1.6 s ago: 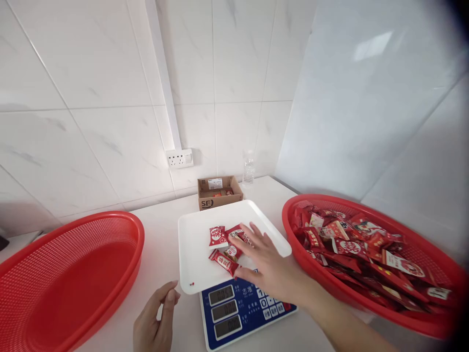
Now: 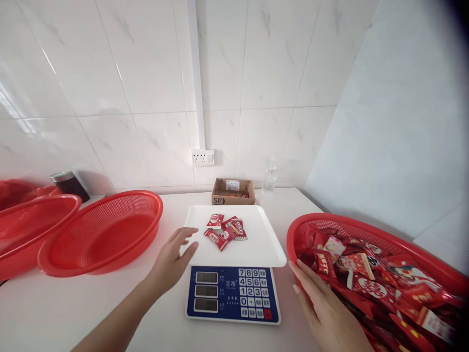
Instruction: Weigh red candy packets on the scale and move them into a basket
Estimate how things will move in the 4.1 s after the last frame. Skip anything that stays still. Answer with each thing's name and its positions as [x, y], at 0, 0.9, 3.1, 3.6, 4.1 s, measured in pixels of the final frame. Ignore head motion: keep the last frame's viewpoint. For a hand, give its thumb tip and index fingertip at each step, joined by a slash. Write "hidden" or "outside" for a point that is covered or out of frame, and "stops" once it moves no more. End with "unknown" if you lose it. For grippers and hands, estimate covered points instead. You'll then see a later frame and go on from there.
bunch of small red candy packets: [224, 231] [227, 232] [118, 241] stops
left hand: [195, 242]/[198, 233] [210, 239]/[214, 234] [194, 209]/[188, 210] [137, 229]/[140, 225] [142, 211]/[168, 204]

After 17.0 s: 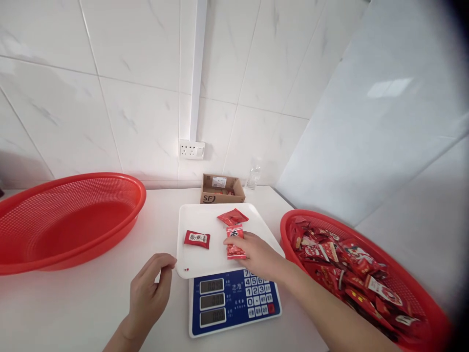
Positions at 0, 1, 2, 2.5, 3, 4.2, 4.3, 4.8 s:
small red packet with white label: [197, 239] [197, 239] [197, 239] [215, 230] [209, 235] stops
red packet with yellow print: [232, 217] [227, 214] [225, 223] stops
red packet with large black lettering: [235, 242] [243, 209] [200, 234] [228, 216] [223, 220] [218, 258] stops
right hand: [240, 260]/[223, 248] [241, 216]/[232, 206] [199, 249]/[187, 240] [224, 227]/[216, 216] [215, 233]/[214, 222] [244, 244]/[235, 226] [252, 250]/[242, 235] [239, 250]/[227, 239]

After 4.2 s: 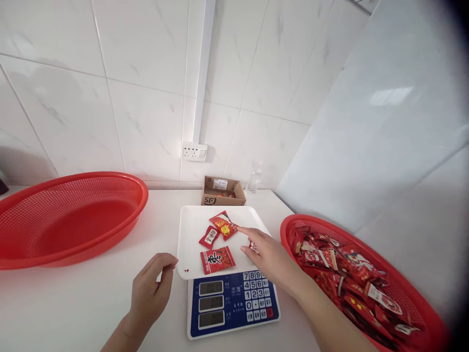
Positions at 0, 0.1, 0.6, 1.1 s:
red packet with large black lettering: [218, 259] [218, 259] [218, 259] [228, 254]
small red packet with round face logo: [254, 248] [253, 250] [244, 248] hidden
right hand: [244, 246]/[235, 228] [252, 252]/[242, 237] [238, 252]/[227, 241] [226, 258]/[220, 247]

